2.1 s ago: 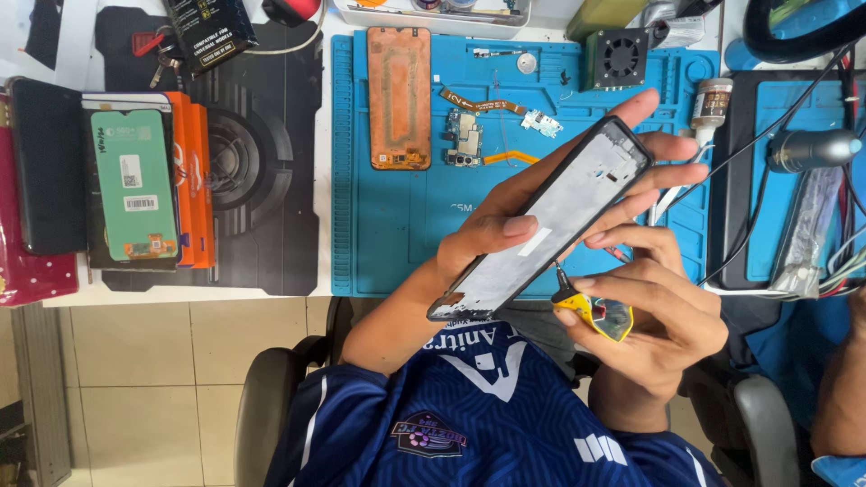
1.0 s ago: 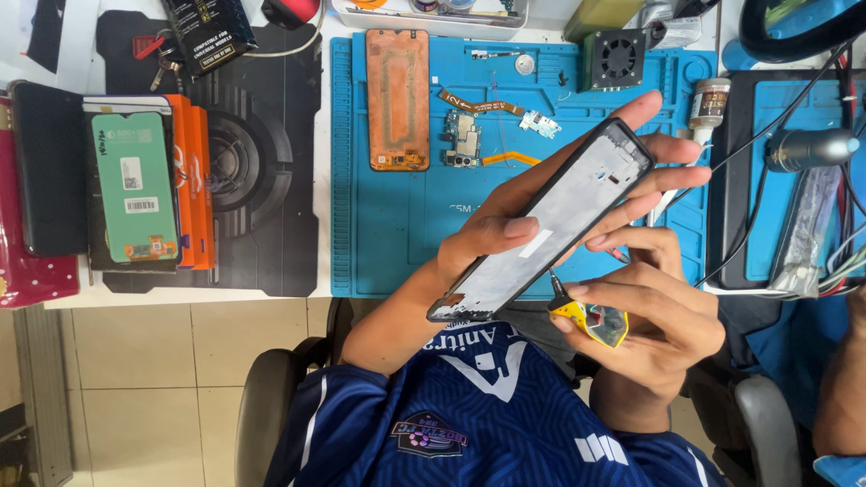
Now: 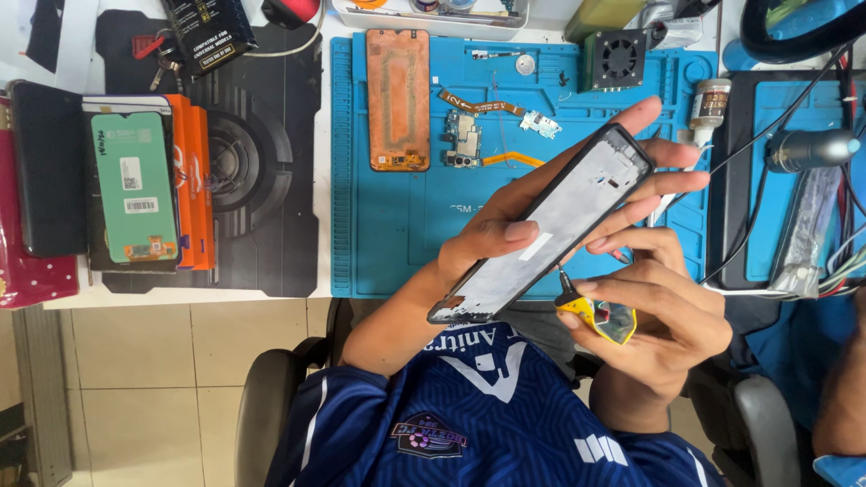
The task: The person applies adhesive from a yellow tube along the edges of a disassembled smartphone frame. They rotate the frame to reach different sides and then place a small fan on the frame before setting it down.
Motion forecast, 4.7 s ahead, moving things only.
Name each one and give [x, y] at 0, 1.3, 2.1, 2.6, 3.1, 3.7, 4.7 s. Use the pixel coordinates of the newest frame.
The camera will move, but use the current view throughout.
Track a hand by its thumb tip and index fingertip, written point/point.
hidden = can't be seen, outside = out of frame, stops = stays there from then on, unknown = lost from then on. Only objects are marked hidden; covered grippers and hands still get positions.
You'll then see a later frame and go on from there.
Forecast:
yellow adhesive tube: [599, 314] [608, 308] [613, 304] [603, 313] [613, 305] [617, 305] [629, 297]
left hand: [524, 232]/[638, 123] [527, 233]/[641, 126] [525, 241]/[640, 133] [524, 238]/[649, 127] [526, 242]/[643, 138] [527, 240]/[651, 132] [534, 245]/[650, 143]
right hand: [556, 314]/[591, 276] [566, 305]/[603, 268] [572, 303]/[611, 269] [562, 315]/[600, 276] [571, 302]/[609, 267] [575, 300]/[610, 269] [589, 290]/[631, 266]

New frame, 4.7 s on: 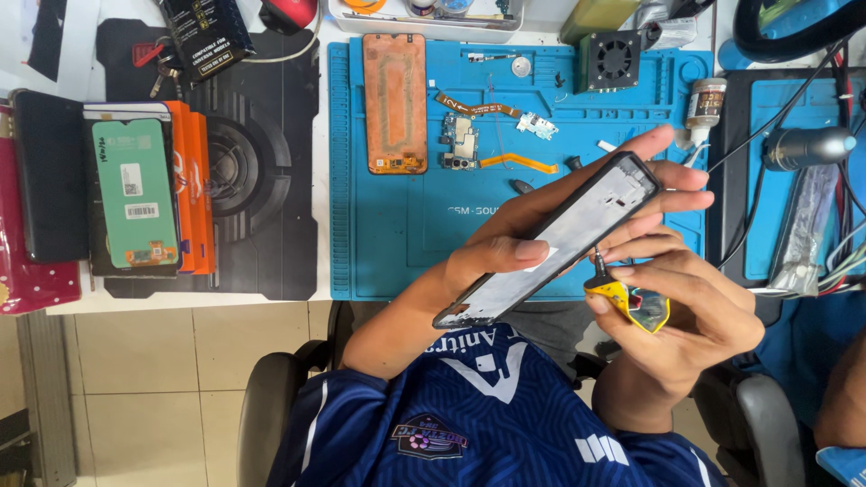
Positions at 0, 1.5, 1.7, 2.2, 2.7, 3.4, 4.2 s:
yellow adhesive tube: [628, 299] [641, 301] [639, 300] [639, 299] [646, 298] stops
left hand: [531, 249]/[647, 146] [522, 258]/[637, 155] [528, 254]/[640, 158] [528, 256]/[643, 162] [528, 259]/[643, 168] [529, 262]/[640, 180] [526, 267]/[652, 171]
right hand: [587, 292]/[629, 268] [596, 286]/[631, 254] [595, 291]/[631, 253] [593, 293]/[629, 252] [603, 288]/[637, 252] stops

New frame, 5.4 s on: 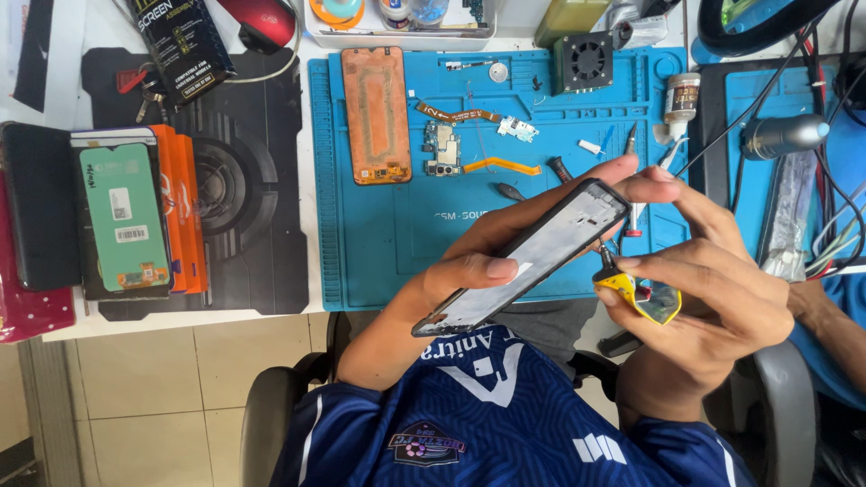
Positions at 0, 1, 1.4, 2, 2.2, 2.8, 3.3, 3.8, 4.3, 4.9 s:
yellow adhesive tube: [639, 292] [650, 285] [648, 286] [655, 281] [652, 284] [664, 278] stops
left hand: [505, 275]/[618, 166] [501, 272]/[623, 172] [499, 272]/[622, 176] [500, 275]/[621, 176] [500, 275]/[625, 175] [504, 277]/[625, 179] [504, 276]/[622, 179] [504, 278]/[624, 177] [503, 280]/[623, 184] [506, 282]/[626, 187]
right hand: [601, 287]/[636, 252] [611, 275]/[648, 244] [613, 275]/[646, 248] [615, 271]/[651, 244] [615, 273]/[650, 246] [623, 270]/[661, 243] [621, 269]/[663, 240] [619, 271]/[657, 246] [624, 271]/[662, 244] [626, 272]/[664, 244]

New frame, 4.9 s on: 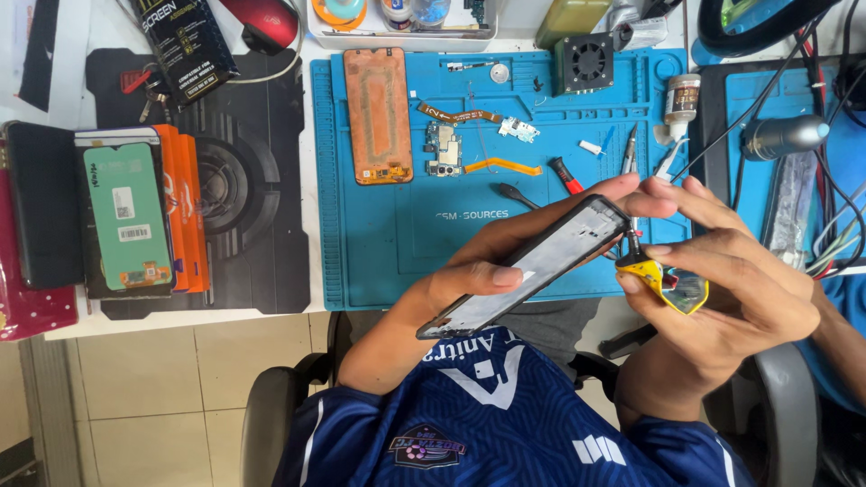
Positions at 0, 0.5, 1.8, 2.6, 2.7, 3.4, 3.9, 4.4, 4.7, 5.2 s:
smartphone frame with silver plate: [525, 268] [525, 267] [526, 261] [512, 292] [519, 293] [532, 311] stops
yellow adhesive tube: [663, 281] [661, 280] [800, 258] [846, 175] [760, 225] [569, 312] [561, 308] stops
left hand: [505, 279]/[624, 187] [504, 281]/[619, 189] [473, 196]/[533, 171] [463, 219]/[537, 204] [469, 222]/[548, 205] [491, 260]/[563, 231] stops
right hand: [626, 271]/[663, 244] [619, 267]/[659, 242] [791, 267]/[827, 243] [820, 184]/[859, 167] [725, 208]/[768, 193] [529, 315]/[559, 268] [526, 314]/[551, 266] [528, 316]/[551, 265] [529, 317]/[554, 263] [531, 315]/[557, 262]

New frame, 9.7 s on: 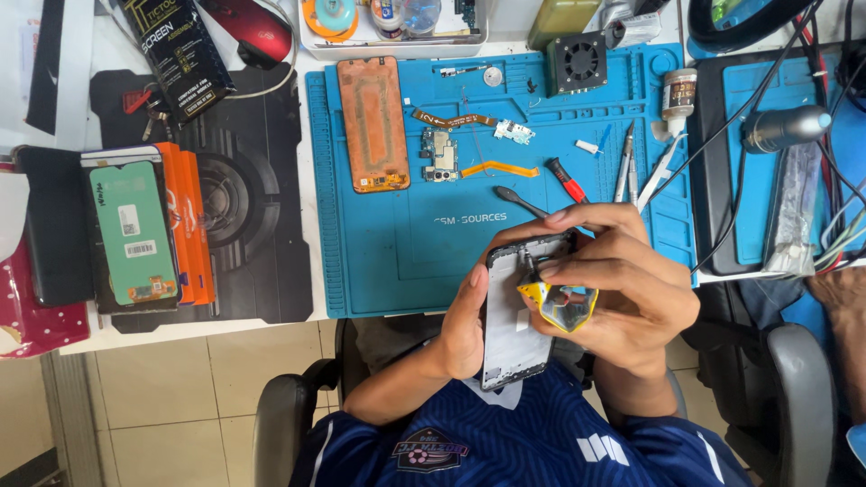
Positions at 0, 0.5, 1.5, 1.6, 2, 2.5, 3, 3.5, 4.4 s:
yellow adhesive tube: [559, 299] [563, 299] [559, 301] [557, 301] [561, 301] [563, 300] [570, 298] stops
right hand: [517, 315]/[551, 262] [519, 314]/[554, 260] [519, 315]/[552, 263] [520, 316]/[553, 263] [520, 316]/[556, 265] [522, 320]/[559, 266] [526, 306]/[567, 264] [530, 295]/[573, 266] [530, 302]/[573, 269]

